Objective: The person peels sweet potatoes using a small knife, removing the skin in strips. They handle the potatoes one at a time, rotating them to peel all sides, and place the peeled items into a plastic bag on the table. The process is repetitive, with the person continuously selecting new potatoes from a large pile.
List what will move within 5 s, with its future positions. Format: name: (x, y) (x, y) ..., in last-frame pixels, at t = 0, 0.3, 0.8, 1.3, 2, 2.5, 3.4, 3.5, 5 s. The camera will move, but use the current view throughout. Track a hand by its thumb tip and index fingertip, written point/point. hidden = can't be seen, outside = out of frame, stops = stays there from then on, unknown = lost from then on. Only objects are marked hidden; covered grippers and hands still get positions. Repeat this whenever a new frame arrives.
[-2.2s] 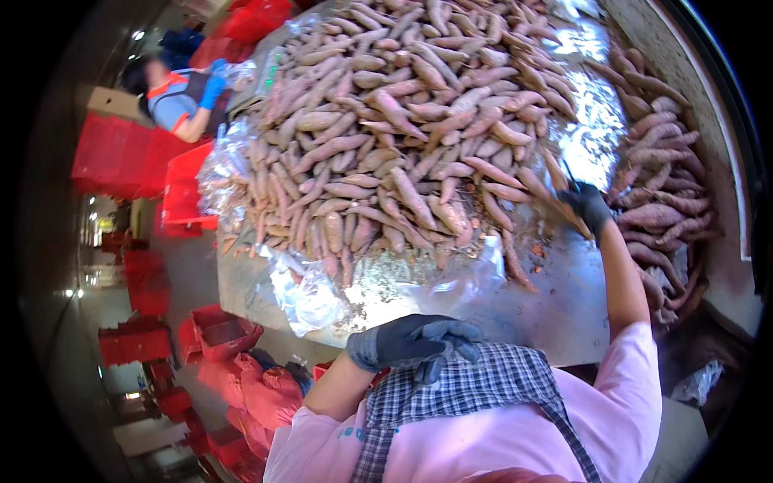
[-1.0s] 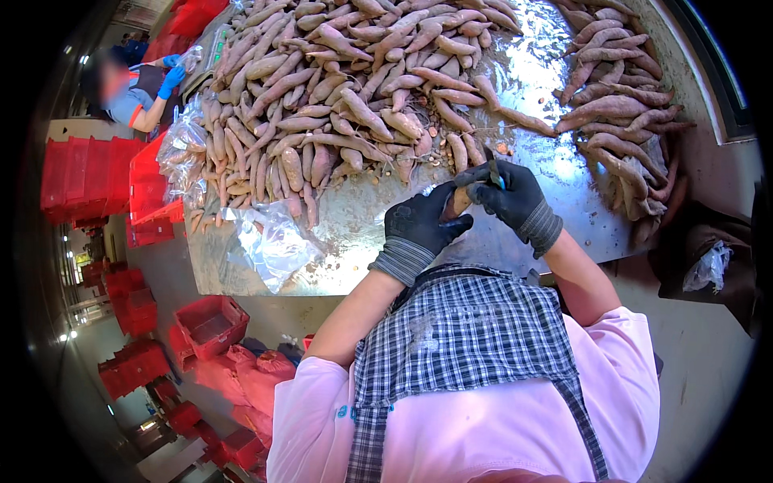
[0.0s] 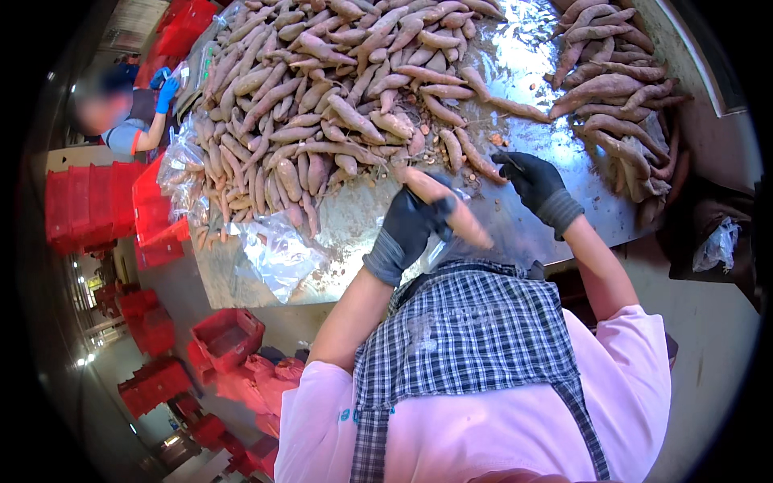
small knife: (510, 162) (482, 179) (459, 204) (439, 226) (475, 19) (493, 32) hidden hidden hidden
clear plastic bag: (477, 229) (477, 229) (477, 229) (432, 217) (433, 185) (443, 177) (405, 197) stops
tan sweet potato: (444, 205) (449, 182) (446, 181) (424, 219) hidden hidden hidden hidden hidden
pinkish tapered sweet potato: hidden hidden hidden hidden hidden (483, 43) (463, 212) (463, 213) (457, 177)
left hand: (445, 197)/(451, 186) (421, 170)/(443, 173) (454, 186)/(455, 180) (401, 215)/(401, 177) (396, 167)/(410, 157) (410, 146)/(426, 143) (472, 198)/(466, 197) (471, 199)/(468, 199) (413, 160)/(439, 169)
right hand: (508, 170)/(497, 155) (489, 190)/(478, 165) (485, 188)/(474, 172) (452, 235)/(440, 214) (480, 26)/(475, 20) (488, 49)/(494, 56) (453, 182)/(454, 172) (453, 183)/(454, 174) (502, 171)/(493, 154)

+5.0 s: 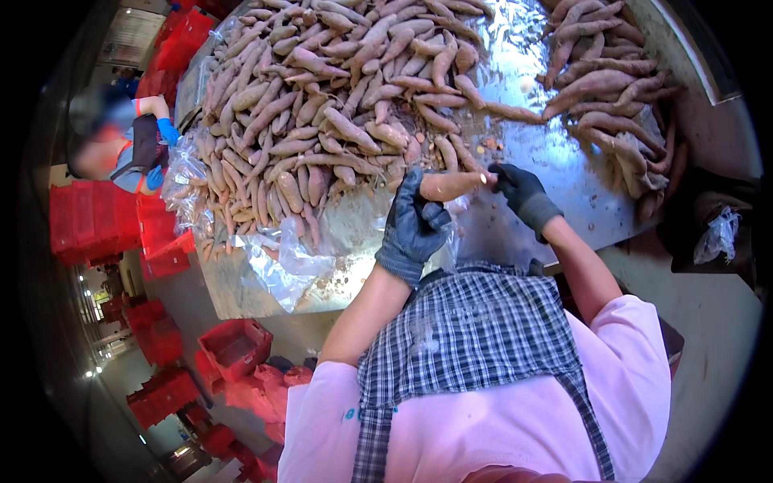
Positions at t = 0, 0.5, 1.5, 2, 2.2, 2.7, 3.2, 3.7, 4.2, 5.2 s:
small knife: hidden (514, 167) (449, 236) (475, 184) (486, 163) (508, 113) (473, 173) (492, 177) (494, 179) (494, 216)
clear plastic bag: (453, 229) (436, 231) (433, 230) (443, 223) (452, 228) (452, 232) (459, 236) (459, 236) (459, 236) (442, 235)
pinkish tapered sweet potato: (452, 185) (463, 193) (427, 234) (431, 217) (434, 215) hidden hidden hidden hidden (408, 236)
long thin sweet potato: (512, 114) (512, 114) (512, 114) (512, 114) (504, 109) (497, 132) (447, 174) (441, 185) (436, 194) (423, 223)
left hand: (408, 170)/(434, 178) (388, 211)/(382, 181) (393, 234)/(393, 189) (384, 221)/(390, 189) (410, 206)/(417, 181) (431, 168)/(436, 159) (459, 192)/(452, 183) (412, 177)/(425, 186) (420, 182)/(435, 184) (374, 252)/(371, 207)
right hand: (498, 177)/(488, 160) (507, 195)/(489, 190) (460, 241)/(446, 224) (492, 200)/(483, 194) (508, 121)/(506, 108) (507, 131)/(494, 145) (487, 181)/(470, 160) (495, 190)/(486, 168) (477, 201)/(465, 186) (498, 248)/(489, 221)

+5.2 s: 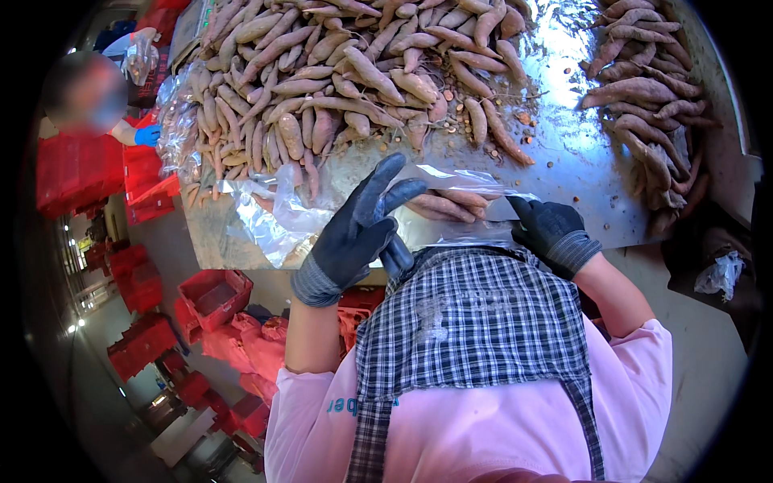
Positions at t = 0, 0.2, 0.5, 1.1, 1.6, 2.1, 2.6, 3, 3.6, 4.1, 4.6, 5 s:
small knife: (519, 196) (516, 186) (462, 210) (483, 194) (499, 180) (508, 188) (517, 197) (524, 205) (588, 135) (494, 140) (463, 93) (435, 57)
clear plastic bag: (459, 205) (459, 198) (461, 191) (457, 196) (464, 193) (479, 183) (469, 195) (484, 200) (500, 202) (477, 187) (484, 184) (483, 184)
left hand: (396, 220)/(396, 165) (415, 212)/(408, 159) (420, 203)/(416, 149) (408, 205)/(408, 158) (408, 188)/(411, 148) (420, 217)/(421, 162) (422, 202)/(418, 149) (440, 206)/(441, 137) (467, 230)/(479, 174) (425, 195)/(440, 168) (444, 162)/(456, 143) (442, 155)/(453, 136)
right hand: (519, 230)/(513, 199) (518, 220)/(510, 189) (480, 208)/(471, 191) (477, 202)/(471, 183) (503, 202)/(497, 174) (433, 199)/(433, 188) (454, 206)/(450, 187) (528, 213)/(518, 189) (566, 135)/(555, 125) (502, 148)/(508, 134) (476, 14)/(486, 1) (440, 56)/(441, 48)

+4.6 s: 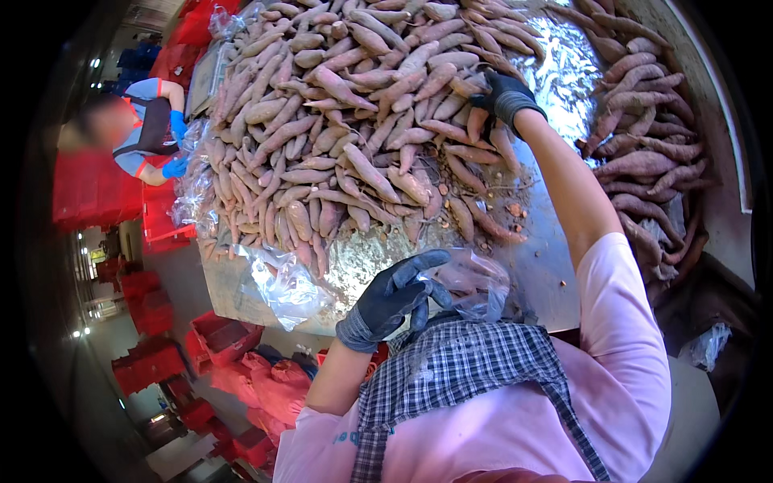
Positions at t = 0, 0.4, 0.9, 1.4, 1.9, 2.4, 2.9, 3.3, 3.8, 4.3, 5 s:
small knife: (458, 185) (432, 149) (460, 142) (492, 135) (528, 129) (486, 240) (497, 248) (515, 223) (557, 267) (494, 293) (516, 266)
slender orange-tan sweet potato: hidden hidden hidden hidden (511, 128) (466, 244) (442, 244) (442, 253) (480, 287) (460, 303) (463, 307)
left hand: (425, 283)/(440, 257) (424, 277)/(438, 251) (410, 288)/(425, 260) (406, 266)/(421, 245) (441, 218)/(444, 198) (478, 260)/(470, 236) (406, 231)/(427, 232) (415, 237)/(436, 228) (406, 302)/(403, 246) (397, 324)/(404, 270) (398, 337)/(399, 271)
right hand: (473, 98)/(484, 80) (436, 150)/(439, 137) (491, 104)/(482, 83) (515, 52)/(515, 43) (521, 147)/(517, 162) (504, 249)/(490, 228) (501, 261)/(496, 238) (505, 243)/(502, 228) (528, 285)/(519, 278) (514, 300)/(507, 274) (513, 271)/(512, 256)

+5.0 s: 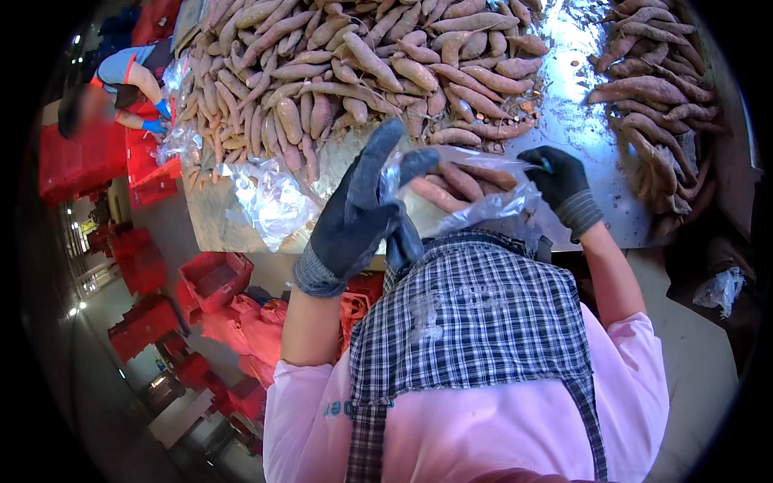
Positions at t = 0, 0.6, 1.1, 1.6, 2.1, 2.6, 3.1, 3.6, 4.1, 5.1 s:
small knife: (531, 167) (552, 138) (566, 180) (609, 180) (537, 179) hidden hidden hidden (506, 178) hidden
clear plastic bag: (471, 191) (486, 168) (502, 177) (519, 192) (497, 186) (494, 185) (505, 184) (511, 190) (490, 179) (488, 198)
slender orange-tan sweet potato: (487, 175) (503, 147) hidden hidden hidden hidden hidden (563, 110) (485, 189) hidden
left hand: (405, 211)/(407, 131) (434, 188)/(422, 111) (448, 214)/(446, 147) (459, 222)/(463, 146) (458, 230)/(467, 161) (453, 224)/(462, 152) (456, 211)/(457, 137) (461, 190)/(457, 118) (456, 177)/(455, 111) (448, 234)/(458, 175)
right hand: (528, 172)/(526, 156) (565, 151)/(555, 128) (573, 187)/(564, 162) (583, 186)/(583, 158) (538, 186)/(535, 171) (505, 187)/(505, 166) (481, 202)/(471, 179) (569, 133)/(568, 117) (514, 189)/(506, 170) (508, 178)/(510, 170)

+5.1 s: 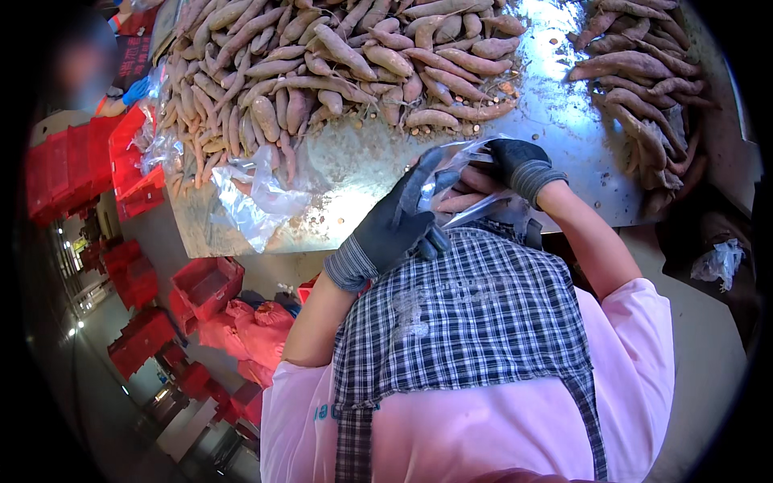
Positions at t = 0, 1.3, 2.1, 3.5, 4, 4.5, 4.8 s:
small knife: hidden (527, 110) (525, 143) outside (537, 99) (523, 115) (576, 113)
clear plastic bag: (471, 184) (488, 188) (469, 159) (476, 121) (459, 138) stops
slender orange-tan sweet potato: hidden (507, 104) (425, 88) stops
long pointed sweet potato: hidden hidden hidden outside (469, 96) (508, 160) (537, 163)
left hand: (429, 221)/(436, 160) (430, 229)/(441, 155) (405, 171)/(405, 118) (416, 91)/(427, 70) (491, 104)/(486, 89) (521, 175)/(522, 156) (548, 176)/(540, 164)
right hand: (490, 162)/(492, 154) (517, 134)/(521, 109) (525, 153)/(516, 138) outside (519, 114)/(513, 98) (518, 122)/(514, 100) (554, 124)/(553, 102)

